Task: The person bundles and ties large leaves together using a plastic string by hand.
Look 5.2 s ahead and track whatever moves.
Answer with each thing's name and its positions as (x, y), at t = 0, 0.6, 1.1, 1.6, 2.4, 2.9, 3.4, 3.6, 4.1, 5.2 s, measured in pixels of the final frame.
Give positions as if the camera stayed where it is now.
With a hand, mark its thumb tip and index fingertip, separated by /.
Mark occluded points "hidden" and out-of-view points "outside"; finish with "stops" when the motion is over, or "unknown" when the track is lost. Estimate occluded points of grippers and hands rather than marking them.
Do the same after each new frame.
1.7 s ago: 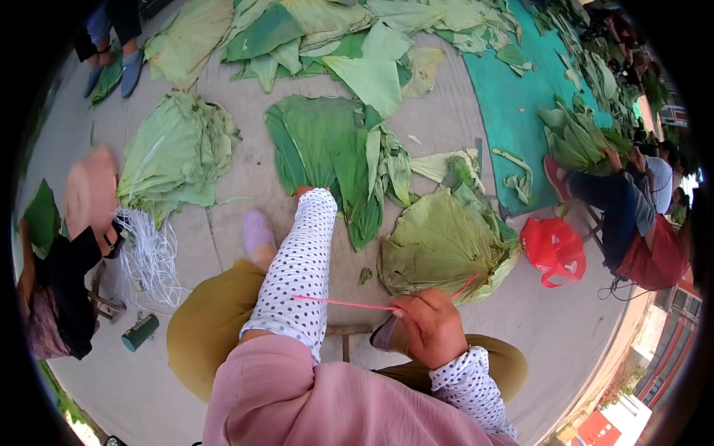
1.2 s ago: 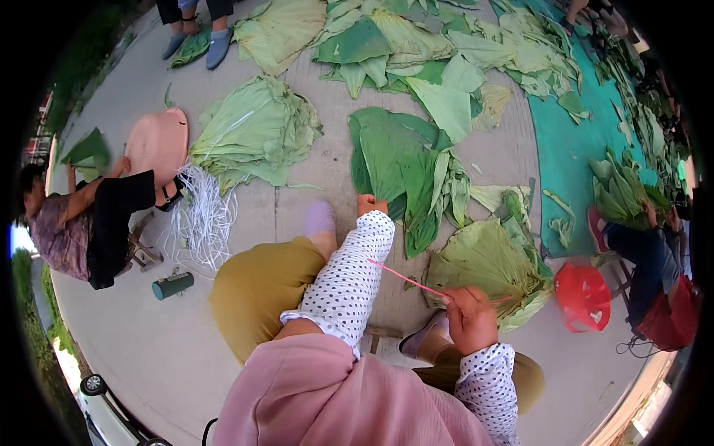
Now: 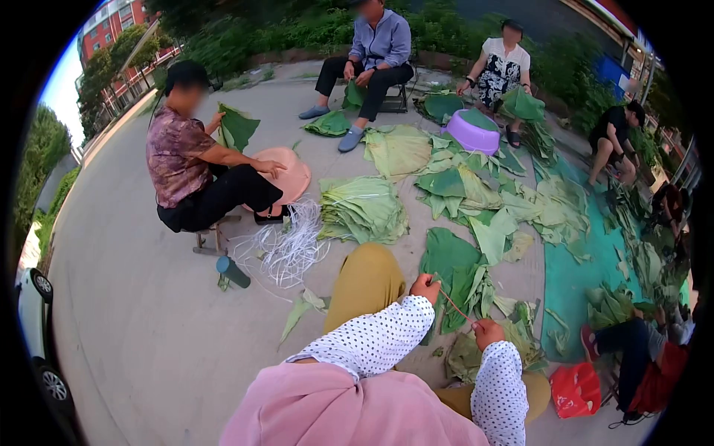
large green leaf: (441, 288) (443, 289) (430, 298) (433, 309) (461, 342) (468, 346) (470, 354) (472, 356) (482, 352) (504, 340)
left hand: (440, 280)/(433, 277) (438, 284)/(431, 281) (435, 276)/(433, 271) (439, 280)/(439, 277) (474, 311)/(474, 317) (467, 305)/(470, 316) (470, 306)/(473, 316) (470, 305)/(473, 316) (465, 298)/(469, 310) (422, 307)/(419, 306)
right hand: (475, 326)/(476, 327) (475, 322)/(476, 322) (482, 323)/(482, 324) (480, 323)/(481, 326) (468, 325)/(474, 313) (481, 333)/(480, 319) (485, 338)/(486, 334) (492, 343)/(491, 338) (508, 355)/(506, 350) (485, 314)/(486, 311)

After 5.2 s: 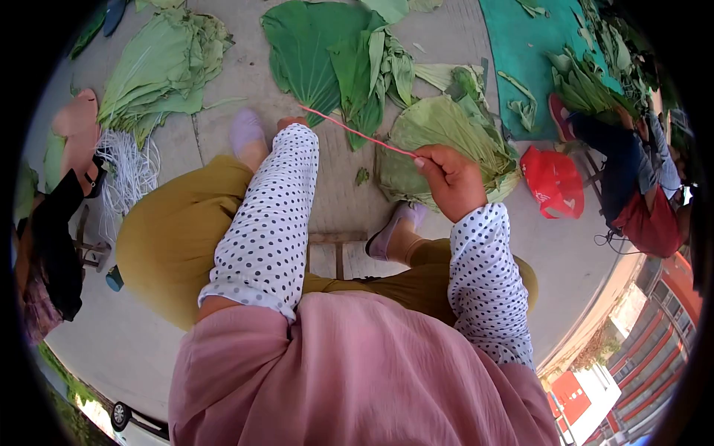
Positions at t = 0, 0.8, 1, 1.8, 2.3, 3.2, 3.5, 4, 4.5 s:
pink plastic string: (363, 135) (373, 111) (400, 110) (395, 144) (406, 150) (419, 170) (427, 166) (405, 148) (418, 98)
large green leaf: (306, 54) (310, 31) (319, 18) (368, 120) (357, 119) (376, 160) (377, 137) (398, 152) (380, 169)
left hand: (309, 134)/(305, 133) (276, 33)/(267, 30) outside (348, 87)/(344, 95) (370, 106)/(366, 104) (415, 158)/(418, 153) (414, 152)/(416, 146) (403, 150)/(406, 144) (311, 104)/(317, 110)
right hand: (420, 163)/(418, 155) (427, 150)/(427, 143) (443, 155)/(440, 147) (441, 176)/(441, 170) (441, 174)/(441, 169) (442, 207)/(458, 185) (463, 196)/(470, 177) (465, 178)/(473, 155) (460, 154)/(456, 147)

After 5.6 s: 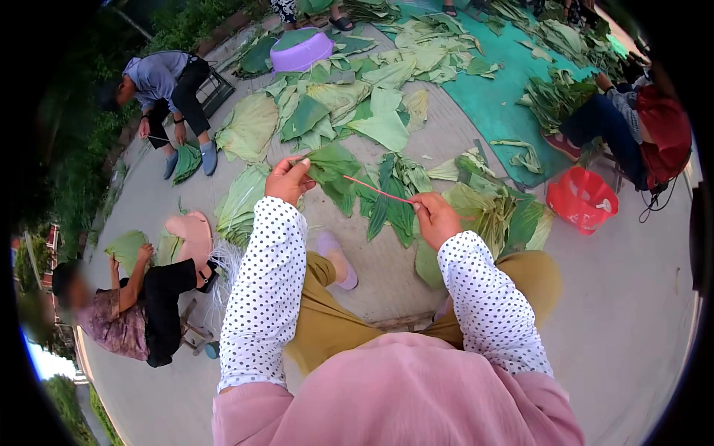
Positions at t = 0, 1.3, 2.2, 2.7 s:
pink plastic string: (379, 191) (380, 201) (382, 205) (407, 210)
crumpled green leaf: (334, 174) (350, 199) (410, 242) (425, 233)
left hand: (305, 161)/(305, 158) (350, 186)/(343, 179) (396, 228)/(406, 208) (393, 220)/(402, 204)
right hand: (416, 204)/(415, 200) (411, 210)/(412, 207) (409, 220)/(407, 203) (448, 223)/(447, 213)

